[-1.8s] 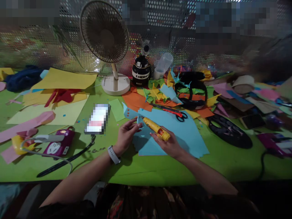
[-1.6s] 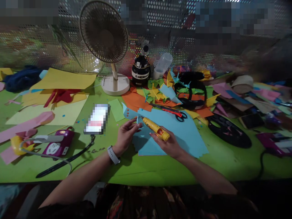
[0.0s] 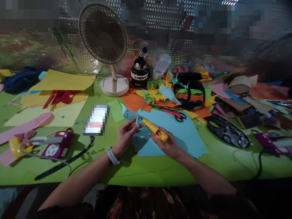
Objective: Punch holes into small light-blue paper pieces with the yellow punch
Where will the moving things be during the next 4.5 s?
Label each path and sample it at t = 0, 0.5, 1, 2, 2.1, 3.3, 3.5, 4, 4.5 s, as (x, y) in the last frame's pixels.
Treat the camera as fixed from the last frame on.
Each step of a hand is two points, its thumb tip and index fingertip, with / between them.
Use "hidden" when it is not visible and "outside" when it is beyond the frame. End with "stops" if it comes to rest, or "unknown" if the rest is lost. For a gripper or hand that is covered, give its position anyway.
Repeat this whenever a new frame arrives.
yellow glue gun: (154, 130) (156, 129) (215, 133) (216, 137) stops
light-blue paper butterfly with orange dots: (133, 116) (132, 115) (129, 114) (111, 105) (112, 105) (113, 106) (115, 106) (117, 107) (127, 114)
left hand: (141, 126)/(138, 120) (140, 125)/(137, 119) (135, 121)/(133, 116) (120, 111)/(116, 107) (120, 112)/(116, 107) (120, 113)/(117, 109) (122, 113)/(119, 109) (123, 114)/(121, 110) (134, 122)/(132, 117)
right hand: (150, 135)/(156, 138) (153, 134)/(159, 137) (209, 136)/(219, 129) (222, 135)/(225, 127) (226, 133)/(227, 125) (135, 127)/(134, 117) (134, 131)/(133, 121) (137, 123)/(136, 117) (149, 119)/(141, 108)

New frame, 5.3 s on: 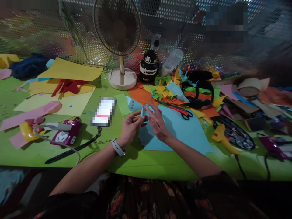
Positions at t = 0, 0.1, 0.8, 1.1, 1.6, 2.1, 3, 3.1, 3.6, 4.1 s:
yellow glue gun: (222, 136) (222, 136) (222, 136) (222, 136) (222, 136) (222, 136) (221, 135) (222, 134) (194, 122) (166, 122)
light-blue paper butterfly with orange dots: (138, 107) (138, 107) (143, 109) (144, 109) (144, 109) (145, 109) (142, 108) stops
left hand: (146, 117)/(142, 113) (146, 117)/(142, 113) (149, 120)/(146, 115) (149, 121)/(146, 116) (150, 120)/(146, 116) (151, 122)/(147, 117) (147, 117)/(144, 111) stops
right hand: (148, 119)/(144, 106) (148, 119)/(144, 106) (149, 114)/(151, 102) (149, 114)/(150, 102) (152, 112)/(151, 102) (149, 113)/(150, 101) (217, 141)/(221, 133) (219, 139)/(223, 132) (184, 126)/(183, 124) (158, 128)/(162, 128)

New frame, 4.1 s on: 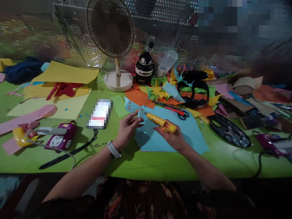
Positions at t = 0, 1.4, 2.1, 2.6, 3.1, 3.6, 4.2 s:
yellow glue gun: (162, 123) (160, 124) (160, 124) (166, 122) (228, 133) (223, 134) (223, 132)
light-blue paper butterfly with orange dots: (136, 109) (138, 109) (138, 109) (138, 109) (133, 107) (123, 99) (123, 100)
left hand: (142, 119)/(140, 113) (144, 120)/(141, 114) (144, 120)/(141, 114) (143, 120)/(140, 113) (139, 116)/(136, 110) (129, 108)/(125, 102) (130, 109)/(127, 103)
right hand: (154, 129)/(158, 129) (154, 129)/(163, 131) (155, 129)/(164, 132) (159, 126)/(166, 129) (218, 133)/(233, 130) (215, 131)/(224, 129) (213, 130)/(223, 129)

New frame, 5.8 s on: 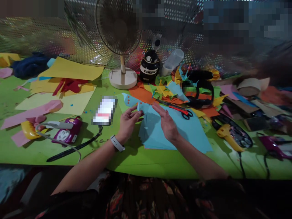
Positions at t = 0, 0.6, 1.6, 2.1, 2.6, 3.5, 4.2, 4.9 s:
yellow glue gun: (228, 135) (228, 135) (228, 135) (228, 135) (228, 135) (228, 135) (231, 134) (235, 133)
light-blue paper butterfly with orange dots: (135, 103) (134, 102) (134, 101) (140, 107) (146, 111) (145, 110) stops
left hand: (142, 112)/(139, 107) (140, 110)/(136, 105) (140, 109)/(137, 104) (146, 114)/(142, 109) (151, 121)/(147, 116) (149, 118)/(146, 113) stops
right hand: (165, 114)/(153, 104) (155, 117)/(154, 119) (147, 131)/(148, 121) (171, 111)/(159, 110) (163, 118)/(154, 110) (213, 124)/(224, 122) unknown

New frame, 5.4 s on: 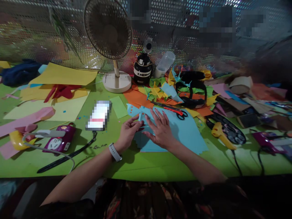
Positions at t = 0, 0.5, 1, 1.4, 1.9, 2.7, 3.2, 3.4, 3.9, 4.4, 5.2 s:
right hand: (144, 133)/(144, 116) (152, 128)/(154, 111) (144, 135)/(145, 118) (144, 135)/(145, 118) (149, 129)/(145, 117) (172, 126)/(177, 112) (209, 128)/(218, 126) unknown

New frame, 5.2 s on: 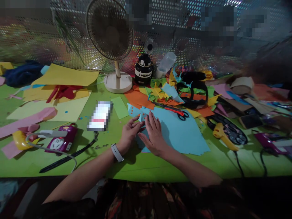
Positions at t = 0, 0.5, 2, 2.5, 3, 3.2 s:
right hand: (138, 135)/(144, 116) (138, 136)/(144, 117) (144, 130)/(146, 114) unknown

